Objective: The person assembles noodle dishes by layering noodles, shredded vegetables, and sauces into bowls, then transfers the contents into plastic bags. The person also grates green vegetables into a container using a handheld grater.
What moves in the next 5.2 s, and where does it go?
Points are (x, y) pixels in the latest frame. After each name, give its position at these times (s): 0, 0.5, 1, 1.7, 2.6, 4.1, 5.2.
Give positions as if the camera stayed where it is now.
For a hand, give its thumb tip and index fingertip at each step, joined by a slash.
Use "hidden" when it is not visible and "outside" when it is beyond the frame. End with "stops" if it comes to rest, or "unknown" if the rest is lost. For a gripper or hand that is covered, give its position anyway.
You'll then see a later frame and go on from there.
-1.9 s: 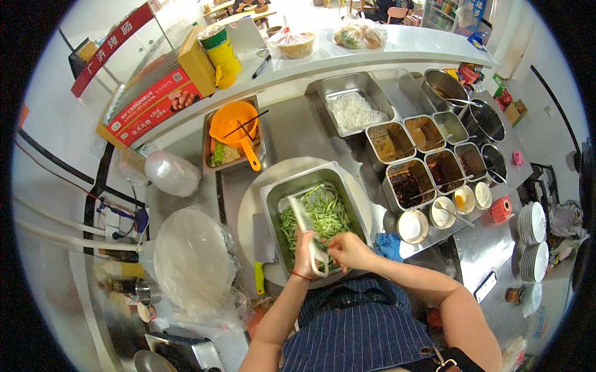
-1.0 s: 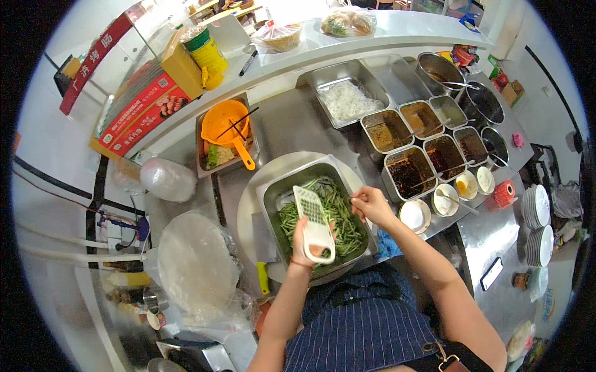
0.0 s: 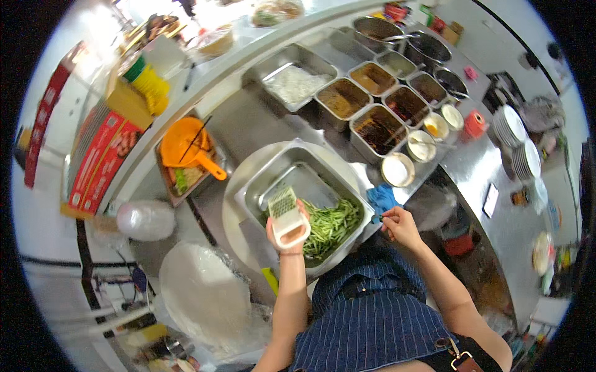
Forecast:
white handheld grater: (288, 216) (294, 228) (306, 230) (314, 237) (325, 231) (331, 225) (331, 221)
small cucumber stub: (382, 217) (421, 252) (482, 332) hidden hidden hidden hidden
long dark green cucumber: hidden hidden hidden hidden hidden (275, 76) (355, 211)
left hand: (271, 216)/(289, 199) (285, 222)/(296, 207) (296, 231)/(303, 212) (303, 245)/(309, 224) (314, 243)/(318, 218) (320, 226)/(336, 213) (330, 217)/(334, 215)
right hand: (385, 219)/(384, 217) (421, 253)/(416, 254) (477, 331)/(474, 330) (439, 226)/(439, 227) (410, 210)/(411, 214) (296, 78)/(298, 91) (352, 211)/(347, 198)

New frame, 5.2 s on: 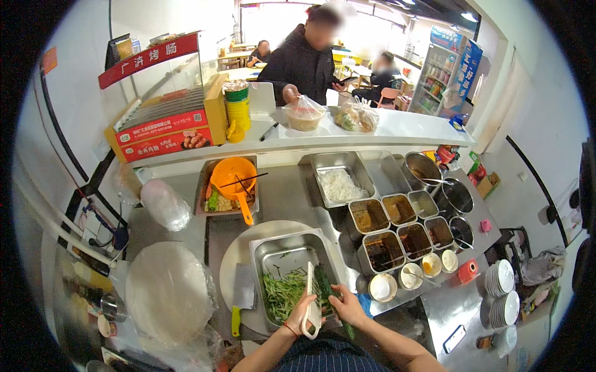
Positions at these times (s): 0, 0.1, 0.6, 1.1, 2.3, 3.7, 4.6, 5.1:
white handheld grater: (310, 299) (289, 291) (314, 301) (284, 296) (281, 285) (302, 288) (292, 292) (293, 293)
long dark green cucumber: (333, 299) (315, 309) (335, 302) (310, 320) (310, 310) (317, 287) (310, 295) (305, 280)
left hand: (311, 296)/(314, 296) (293, 289)/(296, 288) (318, 298)/(316, 290) (291, 288)/(297, 286) (279, 280)/(286, 278) (296, 284)/(307, 283) (292, 287)/(296, 285) (291, 291)/(297, 292)
right hand: (331, 298)/(332, 287) (328, 322)/(326, 312) (330, 291)/(332, 281) (322, 328)/(319, 318) (324, 324)/(320, 308) (324, 292)/(326, 284) (310, 300)/(315, 296) (305, 286)/(310, 283)

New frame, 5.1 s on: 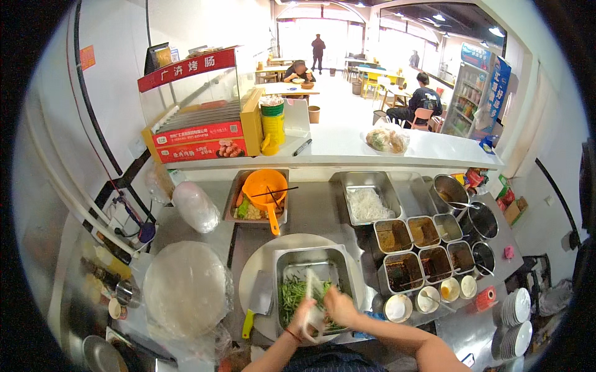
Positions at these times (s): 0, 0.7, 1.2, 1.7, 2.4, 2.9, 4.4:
white handheld grater: (313, 303) (314, 297) (329, 307) (312, 301) (321, 302) (322, 306) (312, 312)
long dark green cucumber: (326, 292) (325, 295) (334, 280) (320, 310) (329, 298) (334, 286) (350, 303)
left hand: (311, 301)/(317, 303) (317, 294)/(321, 291) (332, 308)/(328, 296) (315, 301)/(314, 289) (321, 303)/(322, 292) (322, 306)/(324, 296) (300, 307)/(320, 305)
right hand: (325, 298)/(331, 296) (324, 301)/(326, 298) (338, 282)/(339, 280) (325, 310)/(326, 308) (330, 300)/(331, 297) (335, 286)/(334, 284) (352, 307)/(351, 301)

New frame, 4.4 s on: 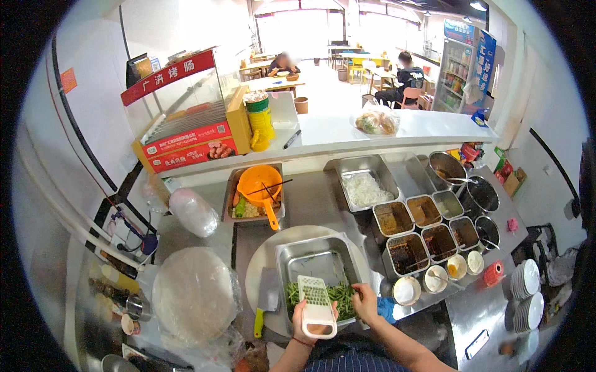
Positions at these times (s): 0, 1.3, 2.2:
white handheld grater: (317, 305) (325, 262) (331, 234)
steel pan of shredded cucumber: (319, 281) (319, 281) (330, 244)
long dark green cucumber: (355, 291) (369, 321) (351, 324)
left hand: (304, 301)/(324, 297) (332, 306)/(339, 291) (310, 283)/(323, 280)
right hand: (357, 294)/(355, 288) (375, 325)/(370, 319) (354, 318)/(349, 324)

